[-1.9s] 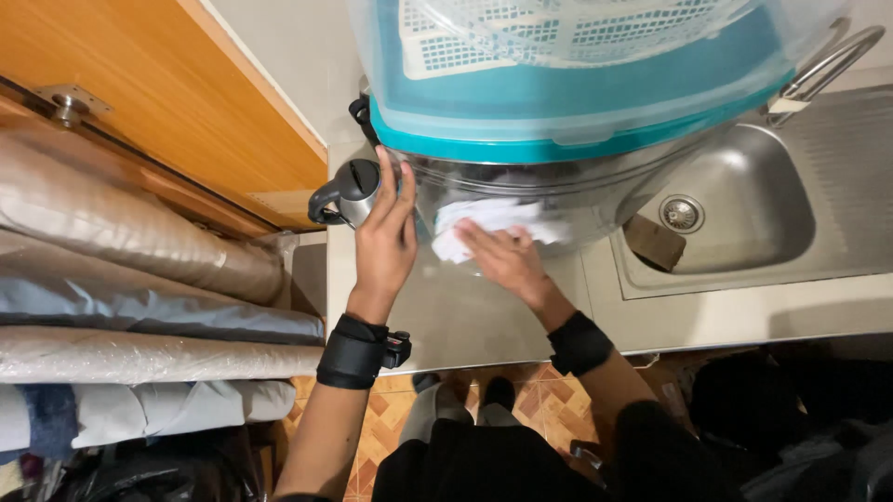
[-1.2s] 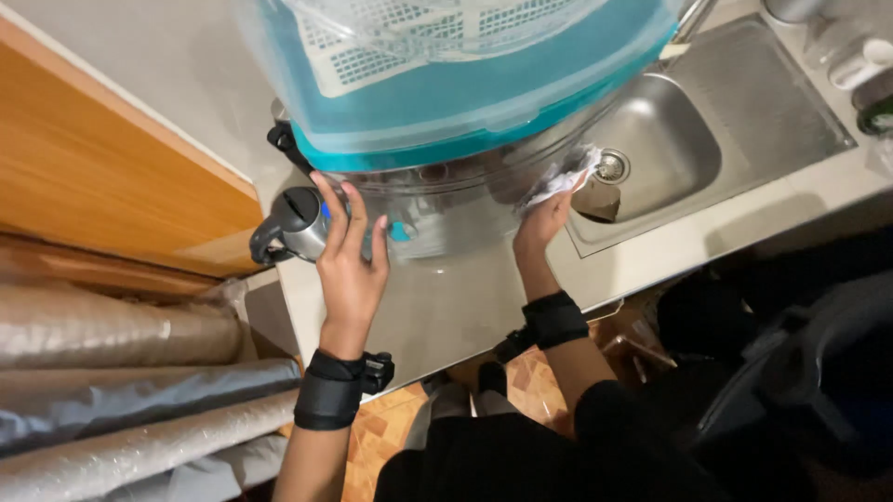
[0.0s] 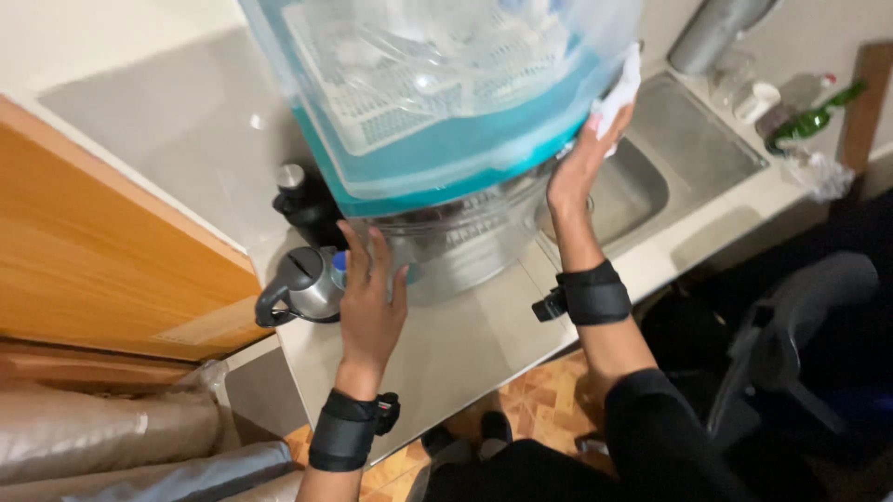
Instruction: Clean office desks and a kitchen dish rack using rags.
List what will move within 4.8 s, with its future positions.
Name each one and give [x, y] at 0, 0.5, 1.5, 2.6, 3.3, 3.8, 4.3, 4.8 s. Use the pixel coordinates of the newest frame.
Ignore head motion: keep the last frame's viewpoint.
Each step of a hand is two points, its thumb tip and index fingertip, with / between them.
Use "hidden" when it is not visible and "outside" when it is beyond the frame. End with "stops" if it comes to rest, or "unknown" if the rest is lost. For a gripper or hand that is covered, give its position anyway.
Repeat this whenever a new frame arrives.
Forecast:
white cleaning rag: [617, 95] [554, 46] outside outside outside outside outside outside
left hand: [403, 266]/[375, 222] [364, 264]/[369, 218] [339, 163]/[339, 85] [205, 22]/outside [189, 18]/outside outside [192, 27]/outside [202, 40]/outside
right hand: [597, 113]/[632, 78] [484, 132]/[499, 52] outside outside outside outside outside outside

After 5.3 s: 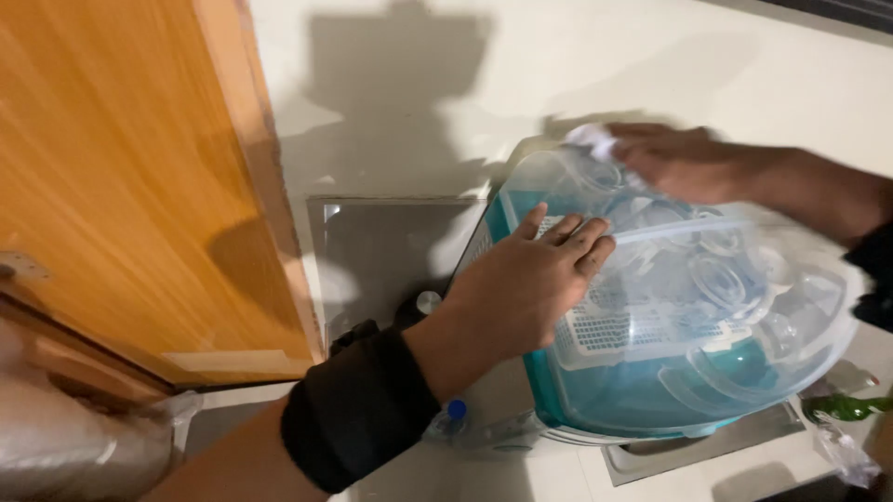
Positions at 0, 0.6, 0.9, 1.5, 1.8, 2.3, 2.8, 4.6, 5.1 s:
white cleaning rag: [603, 145] [712, 155] [754, 155] [751, 164] [736, 161] [637, 139] [571, 168] [772, 157] [722, 159]
left hand: [542, 295]/[601, 235] [542, 284]/[603, 229] [538, 285]/[608, 232] [534, 286]/[599, 229] [533, 288]/[601, 229] [560, 283]/[607, 226] [563, 281]/[608, 231] [555, 393]/[546, 336] unknown
right hand: [622, 155]/[614, 157] [723, 166]/[716, 156] [764, 162]/[763, 166] [760, 159]/[748, 172] [738, 154]/[735, 168] [634, 128]/[627, 130] [569, 168]/[540, 151] [812, 165]/[748, 149] [749, 191]/[686, 178]

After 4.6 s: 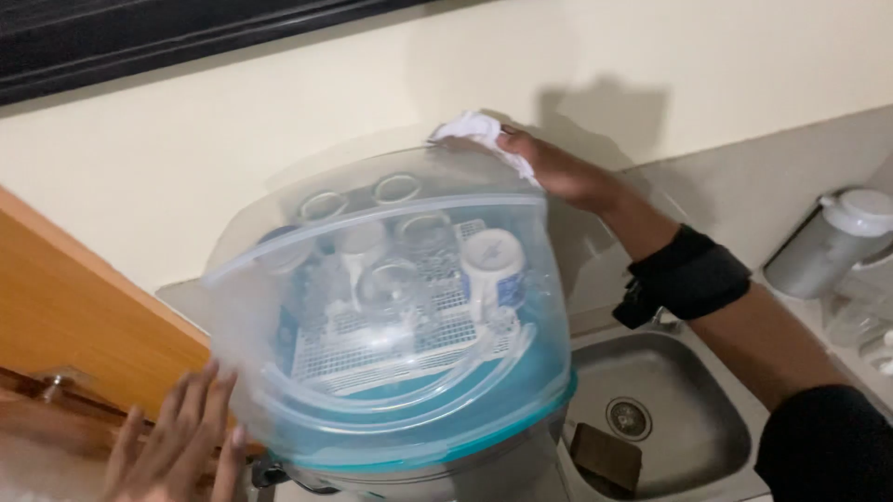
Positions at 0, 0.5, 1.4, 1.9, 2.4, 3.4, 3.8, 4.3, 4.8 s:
white cleaning rag: [484, 139] [501, 150] [518, 219] [548, 313] [564, 327] [547, 427] [454, 464] [450, 463] [486, 444]
right hand: [504, 137]/[480, 137] [525, 174]/[496, 176] [530, 264]/[499, 261] [559, 349]/[526, 340] [580, 360]/[549, 315] [508, 487]/[524, 438] outside/[428, 463] [409, 493]/[434, 461] [443, 482]/[491, 428]

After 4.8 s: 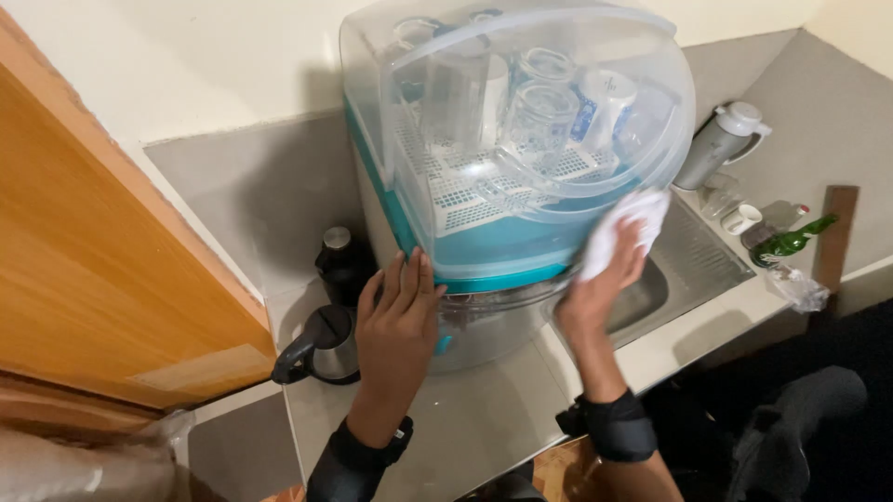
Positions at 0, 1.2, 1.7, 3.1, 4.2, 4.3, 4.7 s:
white cleaning rag: [622, 230] [615, 230] [573, 185] [628, 56] [661, 47] [638, 48] [519, 84]
left hand: [441, 288]/[426, 257] [439, 271]/[428, 231] [479, 226]/[471, 151] [469, 242]/[468, 166] [469, 240]/[467, 169] [470, 240]/[469, 168] [469, 244]/[461, 177]
right hand: [583, 269]/[616, 223] [575, 264]/[596, 225] [517, 226]/[528, 175] [593, 46]/[590, 35] [657, 53]/[668, 27] [621, 59]/[631, 28] [463, 154]/[453, 97]

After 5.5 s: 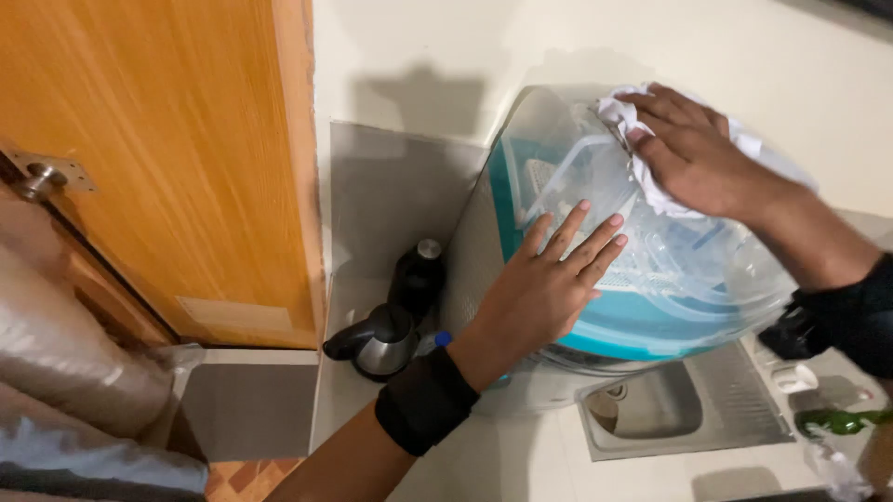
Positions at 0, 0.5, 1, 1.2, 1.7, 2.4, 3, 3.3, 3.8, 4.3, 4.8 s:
white cleaning rag: [667, 151] [651, 126] [631, 125] [632, 149] [611, 134] [717, 179] [606, 107] [689, 155] [535, 211] [593, 141] [555, 147]
left hand: [595, 289]/[619, 239] [506, 317]/[536, 285] [396, 296]/[417, 282] [378, 279]/[398, 265] [392, 252]/[414, 244] [423, 213]/[457, 196] [449, 222]/[486, 207] [443, 266]/[479, 250] [370, 249]/[399, 233] [343, 225]/[368, 212] [337, 222]/[362, 211]
right hand: [639, 134]/[625, 106] [589, 162]/[595, 113] [566, 145]/[575, 106] [564, 146]/[577, 112] [538, 113]/[564, 93] [682, 158]/[699, 148] [563, 127]/[579, 115] [645, 156]/[678, 136] [488, 243]/[491, 195] [513, 170]/[529, 127] [497, 180]/[499, 142]

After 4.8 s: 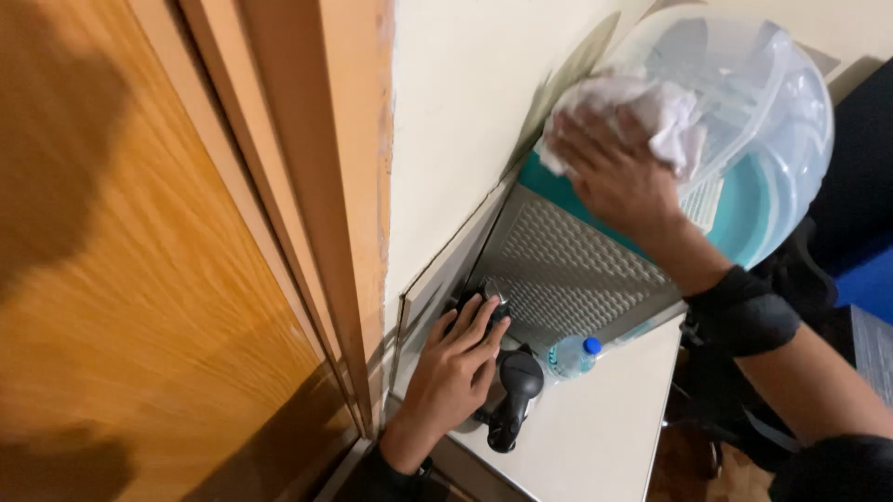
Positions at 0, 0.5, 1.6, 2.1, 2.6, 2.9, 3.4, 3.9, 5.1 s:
white cleaning rag: [628, 123] [658, 260] [831, 196] [754, 233] [758, 238] [693, 270] [729, 275] [747, 272] [719, 270]
left hand: [494, 354]/[505, 323] [512, 344]/[524, 312] [631, 353]/[649, 325] [748, 271]/[798, 234] [788, 209]/[803, 145] [782, 212]/[791, 148] [768, 207]/[787, 137] [762, 205]/[777, 136] [766, 208]/[786, 141]
right hand: [567, 184]/[545, 150] [621, 306]/[594, 267] [790, 247]/[800, 198] [710, 275]/[737, 233] [722, 270]/[749, 235] [660, 319]/[672, 286] [670, 289]/[673, 252] [680, 293]/[683, 259] [636, 304]/[646, 253]

